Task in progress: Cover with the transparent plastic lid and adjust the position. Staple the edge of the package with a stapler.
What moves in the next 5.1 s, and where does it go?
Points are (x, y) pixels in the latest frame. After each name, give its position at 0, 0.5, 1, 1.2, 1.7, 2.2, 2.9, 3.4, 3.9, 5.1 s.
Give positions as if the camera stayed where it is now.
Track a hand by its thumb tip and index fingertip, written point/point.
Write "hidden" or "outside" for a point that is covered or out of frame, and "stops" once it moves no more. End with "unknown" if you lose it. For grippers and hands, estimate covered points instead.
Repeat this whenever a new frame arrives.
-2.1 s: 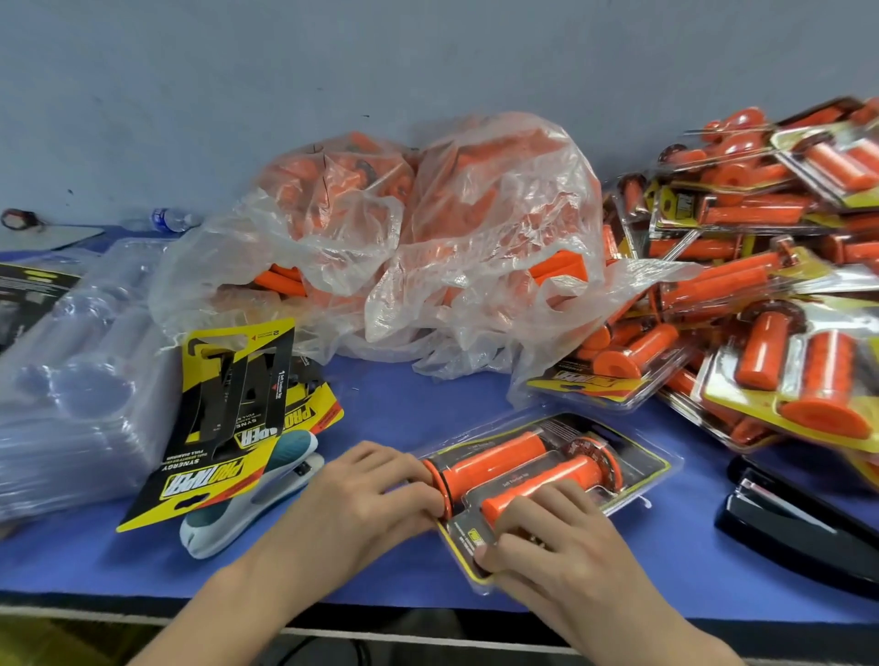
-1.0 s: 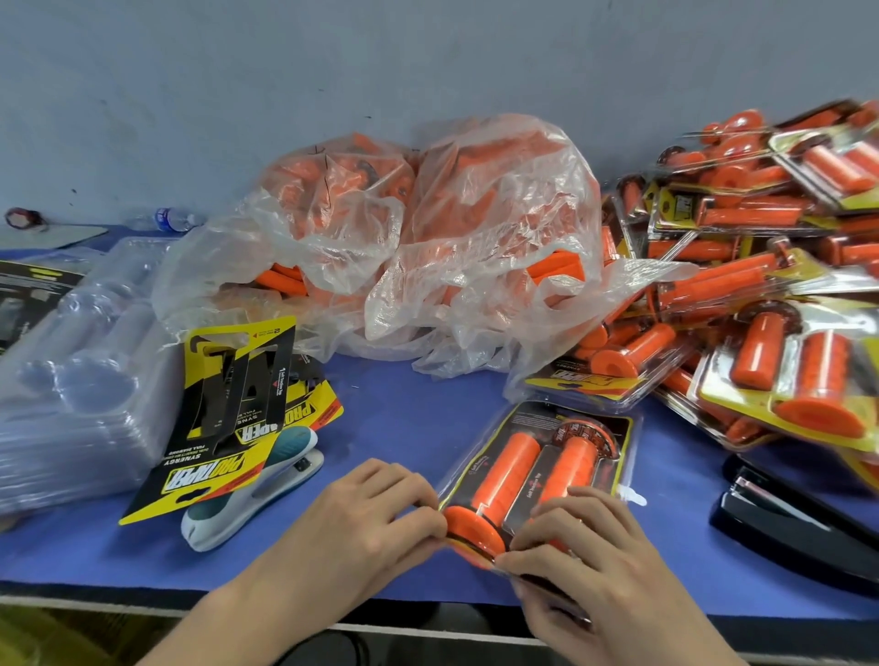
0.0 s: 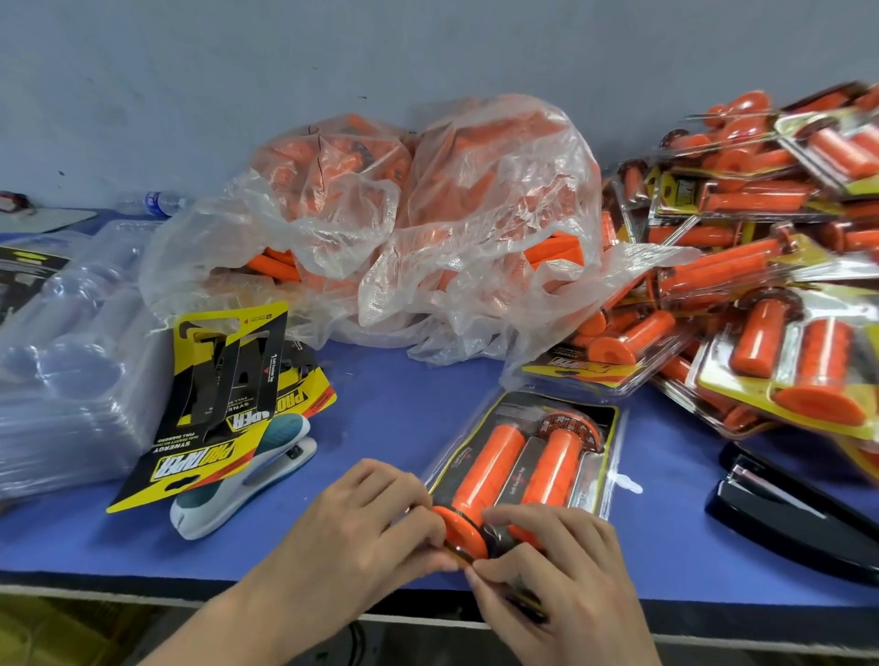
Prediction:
blister pack of orange handle grips: (525, 481) (516, 495) (492, 480) (472, 451) (469, 428) (462, 419) (467, 416) (477, 416) (477, 419) (486, 419)
teal and white stapler: (247, 481) (247, 481) (247, 481) (247, 481) (247, 481) (247, 481) (304, 435) (381, 479) (419, 506) (438, 506)
left hand: (460, 550)/(433, 531) (464, 610)/(460, 604) (491, 559)/(495, 570) (475, 498)/(473, 508) (461, 459)/(454, 466) (385, 454)/(377, 433) (327, 380)/(326, 371) (412, 398)/(443, 452) (448, 440)/(456, 511) (472, 441)/(476, 508)
right hand: (466, 570)/(482, 575) (550, 582)/(549, 590) (595, 523)/(587, 544) (579, 475)/(574, 485) (541, 485)/(556, 487) (499, 486)/(475, 472) (508, 477)/(501, 471) (504, 475)/(502, 472) (503, 482)/(501, 479) (482, 482)/(484, 435)

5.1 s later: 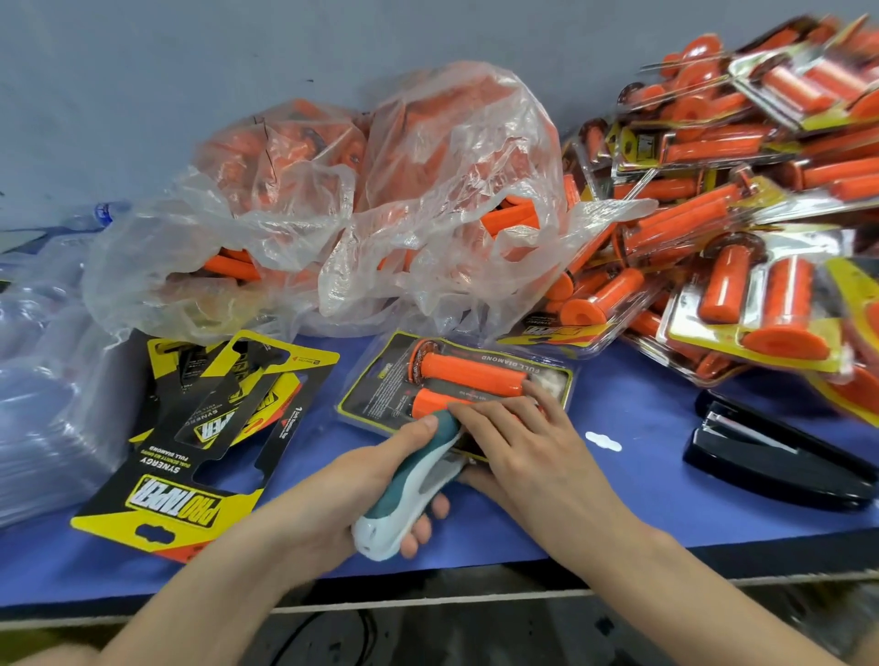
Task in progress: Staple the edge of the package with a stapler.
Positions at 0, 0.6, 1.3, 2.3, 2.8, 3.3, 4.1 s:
blister pack of orange handle grips: (459, 395) (480, 405) (485, 434) (537, 507) (525, 485) (477, 395) (445, 404)
teal and white stapler: (409, 488) (305, 422) (279, 442) (279, 442) (279, 442) (279, 442) hidden
left hand: (444, 419)/(457, 485) (330, 418)/(288, 466) (419, 466)/(426, 464) (429, 502)/(429, 457) (414, 442)/(425, 443) (459, 441)/(449, 441) (370, 426)/(369, 425)
right hand: (461, 458)/(458, 411) (489, 465)/(484, 464) (569, 463)/(551, 458) (583, 463)/(567, 457) (613, 406)/(526, 384) (495, 442)/(480, 442) (546, 441)/(558, 458)

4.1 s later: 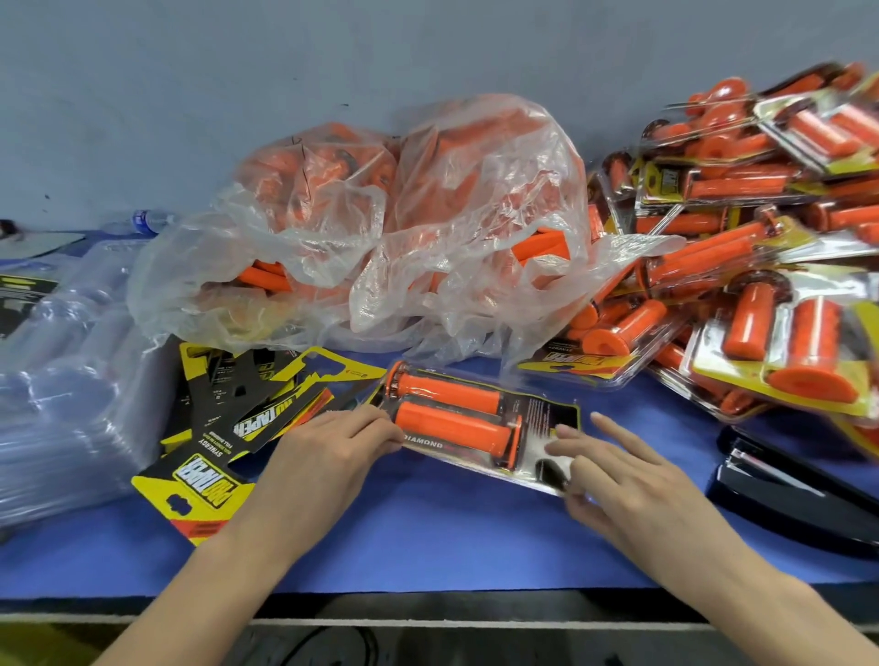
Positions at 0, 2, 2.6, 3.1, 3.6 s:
right hand: (570, 469)/(580, 486) (532, 500)/(517, 481) (519, 509)/(533, 499) (532, 507)/(528, 513) (509, 515)/(501, 454)

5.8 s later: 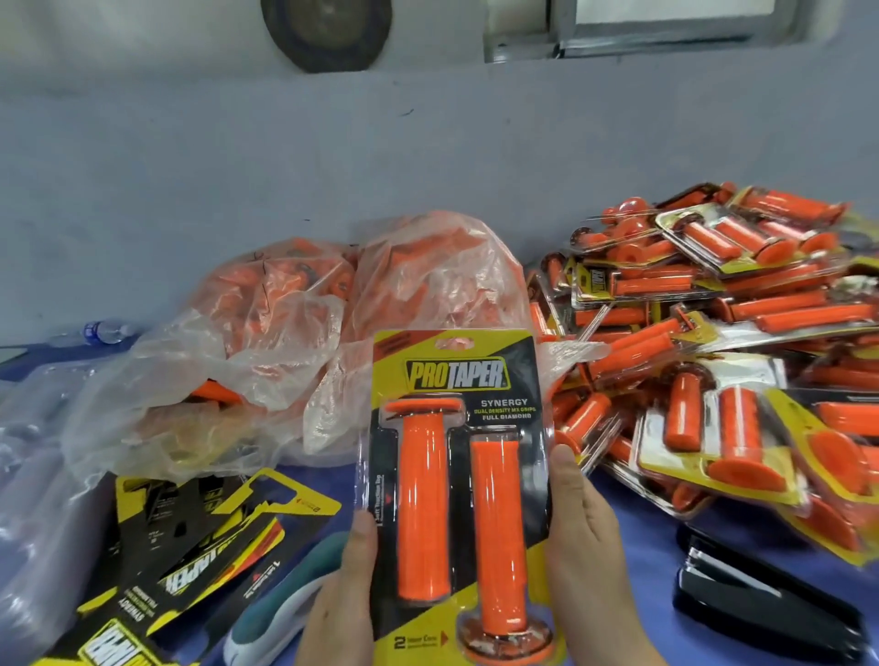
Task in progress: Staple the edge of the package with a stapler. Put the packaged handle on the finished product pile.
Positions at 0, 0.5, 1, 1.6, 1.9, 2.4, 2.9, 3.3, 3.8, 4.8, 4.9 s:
blister pack of orange handle grips: (460, 501) (668, 263) hidden hidden hidden hidden hidden hidden hidden hidden hidden
left hand: (357, 531)/(381, 514) (612, 325)/(614, 321) (685, 194)/(690, 206) (3, 458)/(19, 457) outside outside outside outside outside outside outside

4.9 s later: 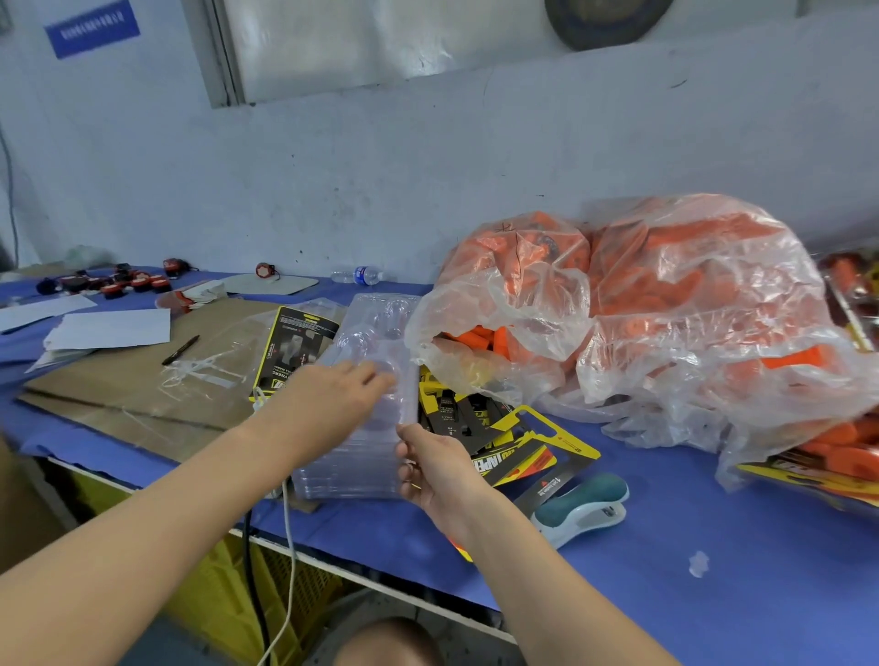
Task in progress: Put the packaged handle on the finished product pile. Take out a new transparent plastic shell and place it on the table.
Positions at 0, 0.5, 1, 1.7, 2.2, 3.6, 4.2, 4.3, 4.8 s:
empty clear plastic clamshell: (365, 368) (369, 357) (365, 359) (364, 363) (365, 362) (799, 441) outside outside outside
left hand: (356, 405)/(386, 380) (373, 372)/(365, 367) (371, 405)/(360, 393) (377, 415)/(368, 389) (372, 404)/(381, 381) (546, 368)/(559, 401) (653, 462)/(679, 433) (656, 479)/(680, 457) (636, 501)/(648, 472)
right hand: (394, 430)/(394, 440) (414, 401)/(406, 405) (395, 394)/(377, 400) (381, 405)/(372, 404) (384, 410)/(399, 391) outside outside outside (824, 525)/(794, 489)

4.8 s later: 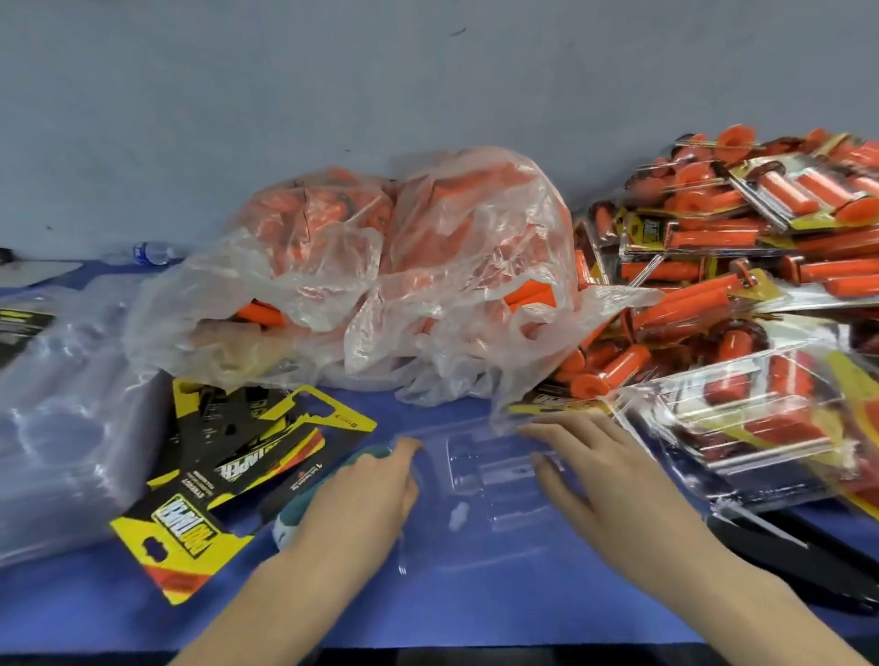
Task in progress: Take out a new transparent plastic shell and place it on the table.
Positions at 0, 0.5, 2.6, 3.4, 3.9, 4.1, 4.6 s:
empty clear plastic clamshell: (618, 467) (620, 486) (685, 524) stops
black and yellow backing card: (244, 483) (244, 483) (460, 467) (490, 463) (487, 464) (480, 465) (478, 478)
left hand: (399, 469)/(416, 434) (380, 428)/(382, 420) (467, 396)/(479, 361) (391, 397)/(394, 395) (391, 400)/(396, 400) (389, 401)/(393, 399) (462, 402)/(454, 406)
right hand: (535, 457)/(517, 427) (547, 519)/(538, 495) (551, 393)/(536, 393) (609, 375)/(538, 390) (614, 377)/(534, 391) (624, 393)/(524, 398) (530, 433)/(510, 390)

